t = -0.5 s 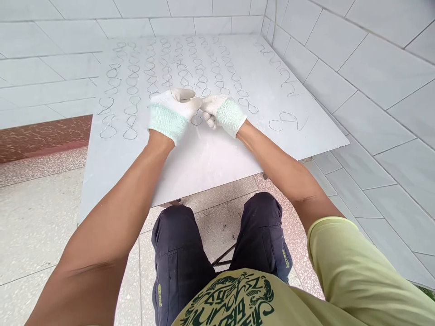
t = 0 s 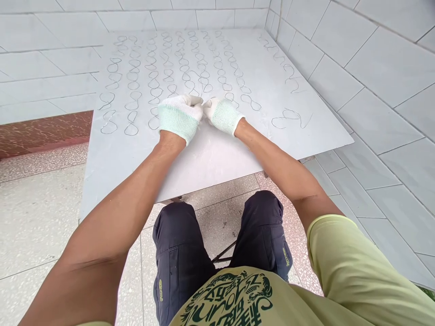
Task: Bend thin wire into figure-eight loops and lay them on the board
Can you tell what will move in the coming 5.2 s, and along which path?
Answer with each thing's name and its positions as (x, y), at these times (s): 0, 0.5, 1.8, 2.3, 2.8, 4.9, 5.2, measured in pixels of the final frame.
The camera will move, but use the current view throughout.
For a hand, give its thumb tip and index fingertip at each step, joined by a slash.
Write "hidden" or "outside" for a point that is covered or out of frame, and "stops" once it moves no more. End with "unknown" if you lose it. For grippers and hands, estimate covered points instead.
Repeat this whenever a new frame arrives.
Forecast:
thin bent wire loop: (203, 96) (199, 95) (205, 106) (207, 113) (207, 118) (208, 118) (211, 108)

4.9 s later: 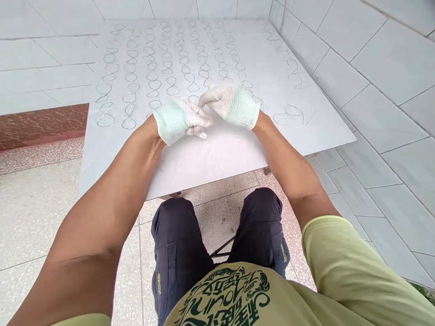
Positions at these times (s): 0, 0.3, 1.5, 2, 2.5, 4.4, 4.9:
thin bent wire loop: (208, 112) (211, 102) (197, 94) (198, 98) (200, 95) (205, 93) (202, 99)
left hand: (221, 127)/(200, 126) (220, 104)/(207, 116) (199, 94)/(198, 102) unknown
right hand: (205, 104)/(200, 115) (207, 88)/(202, 90) (198, 96)/(202, 104) (203, 97)/(207, 107) (201, 88)/(208, 105) (203, 75)/(208, 88) (203, 90)/(205, 100)

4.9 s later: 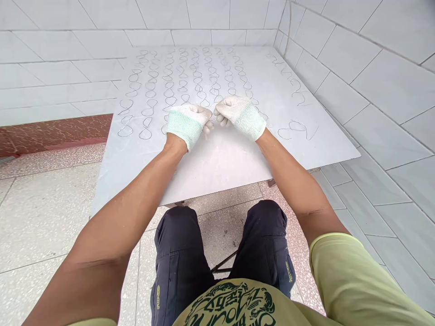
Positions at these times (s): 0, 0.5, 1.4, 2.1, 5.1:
thin bent wire loop: (213, 114) (215, 112) (214, 114) (206, 123) hidden
left hand: (214, 115)/(212, 123) (212, 118)/(216, 125) (219, 113)/(218, 123) (206, 103)/(207, 115) unknown
right hand: (214, 107)/(216, 115) (209, 103)/(216, 111) (214, 112)/(219, 118) (243, 85)/(248, 87) (269, 136)/(267, 139)

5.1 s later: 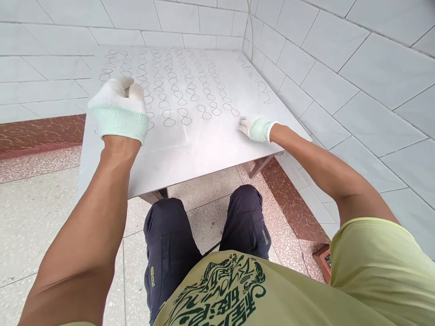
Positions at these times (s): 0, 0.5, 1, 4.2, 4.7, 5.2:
thin curved wire piece: (255, 125) (255, 125) (255, 125) (195, 99) (203, 102) (198, 106)
right hand: (242, 129)/(241, 133) (166, 163)/(173, 155) unknown

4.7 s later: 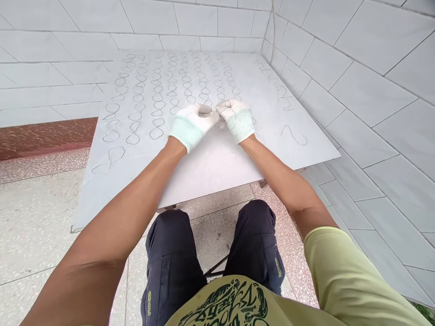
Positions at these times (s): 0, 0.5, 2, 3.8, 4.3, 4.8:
thin curved wire piece: (216, 110) (212, 114) (204, 118) (216, 127) stops
right hand: (214, 106)/(216, 112) (212, 109)/(215, 114) (212, 120)/(202, 122) (217, 113)/(205, 107) (219, 122)/(210, 124) (218, 120)/(207, 121)

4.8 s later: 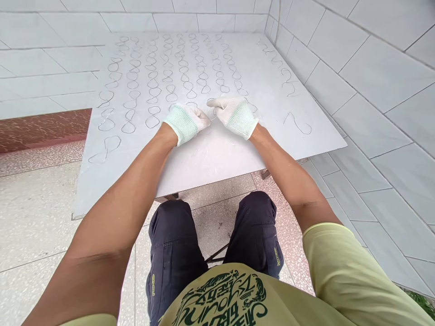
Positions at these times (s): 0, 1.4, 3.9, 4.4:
thin curved wire piece: (211, 114) (216, 104) (159, 154) (141, 153)
left hand: (205, 128)/(197, 127) (213, 117)/(214, 122) (162, 161)/(156, 168) (126, 155)/(130, 162)
right hand: (215, 107)/(204, 108) (214, 90)/(217, 100) (215, 95)/(215, 110) (219, 99)/(218, 112)

